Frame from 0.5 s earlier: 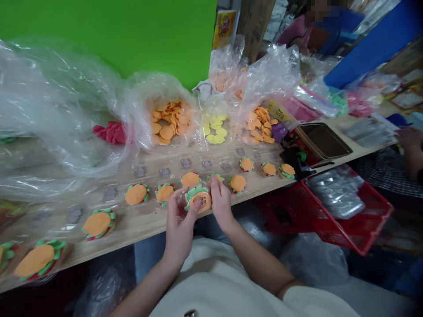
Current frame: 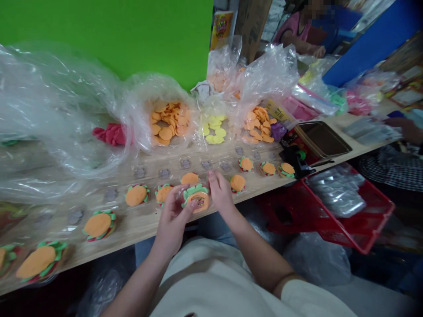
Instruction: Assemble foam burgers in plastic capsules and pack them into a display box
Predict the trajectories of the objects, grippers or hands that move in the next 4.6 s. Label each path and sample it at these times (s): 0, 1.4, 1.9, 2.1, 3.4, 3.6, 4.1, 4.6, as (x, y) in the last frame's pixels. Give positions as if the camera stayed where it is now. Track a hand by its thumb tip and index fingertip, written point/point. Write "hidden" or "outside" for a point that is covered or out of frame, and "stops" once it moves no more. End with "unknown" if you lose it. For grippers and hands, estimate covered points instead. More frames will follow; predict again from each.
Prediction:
foam burger in clear capsule: (197, 200) (193, 265) (205, 203) (218, 181) (221, 171) (208, 172) (180, 172) (151, 175)
left hand: (197, 203)/(189, 188) (183, 244)/(183, 246) (205, 194)/(203, 189) (222, 177)/(222, 175) (227, 165)/(226, 161) (208, 172)/(205, 166) (171, 175)/(165, 166) (134, 183)/(125, 172)
right hand: (209, 173)/(205, 184) (199, 246)/(210, 253) (282, 180)/(279, 181) (327, 166)/(322, 168) (236, 187)/(240, 167) (220, 186)/(226, 166) (191, 193)/(188, 195) (171, 199)/(168, 199)

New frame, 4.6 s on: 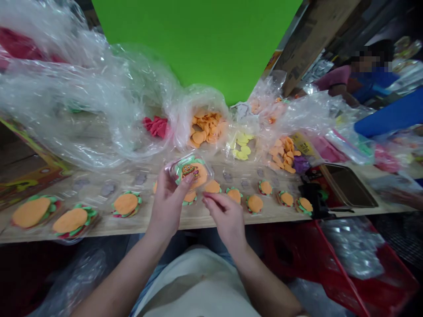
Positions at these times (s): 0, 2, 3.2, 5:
foam burger in clear capsule: (192, 173) (4, 141) stops
foam burger in clear capsule: (73, 221) (73, 221) (159, 215) (192, 204)
left hand: (192, 177)/(184, 165) (32, 244)/(37, 251) (141, 216)/(140, 219) (187, 209)/(183, 201)
right hand: (210, 201)/(206, 200) (157, 253)/(151, 252) (161, 247)/(159, 211) (214, 198)/(210, 211)

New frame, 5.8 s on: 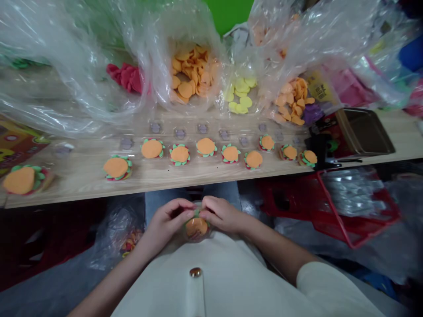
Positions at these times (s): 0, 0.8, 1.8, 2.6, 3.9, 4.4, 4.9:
foam burger in clear capsule: (196, 226) (201, 207) (195, 209) (197, 233) (225, 163) (244, 161) (261, 148)
left hand: (194, 213)/(196, 208) (191, 198)/(192, 198) (186, 198)/(191, 191) (195, 222)/(201, 218) (236, 164)/(229, 151) (253, 157)/(246, 147) (278, 147)/(271, 142)
right hand: (199, 215)/(206, 216) (209, 192)/(212, 200) (204, 197)/(211, 198) (205, 221)/(214, 226) (237, 179)/(226, 183) (345, 155)/(347, 156) (343, 168)/(334, 172)

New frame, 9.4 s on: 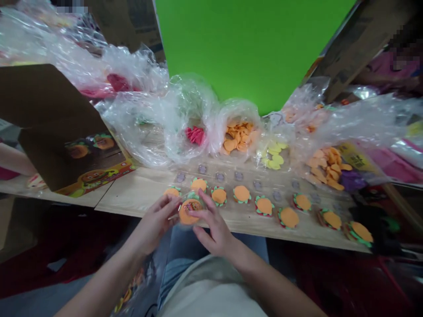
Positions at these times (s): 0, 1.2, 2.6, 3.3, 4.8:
foam burger in clear capsule: (190, 210) (240, 241) (253, 210) (262, 202) (284, 213)
left hand: (178, 198)/(179, 204) (233, 229)/(229, 227) (254, 210)/(242, 196) (257, 189)/(254, 189) (274, 205)/(273, 199)
right hand: (197, 229)/(191, 213) (246, 213)/(244, 229) (268, 197)/(263, 207) (276, 186)/(268, 200) (340, 236)/(332, 237)

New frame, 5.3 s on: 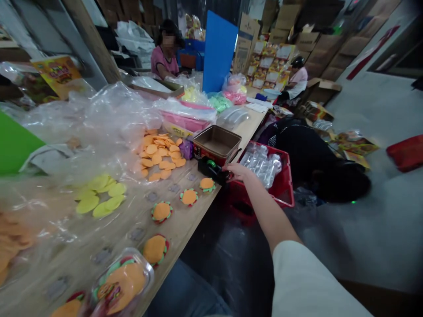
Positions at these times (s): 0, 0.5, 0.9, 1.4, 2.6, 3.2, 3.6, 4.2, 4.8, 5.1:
right hand: (222, 168)/(224, 168) (221, 192)/(220, 196) outside/(73, 316) outside/(82, 311) unknown

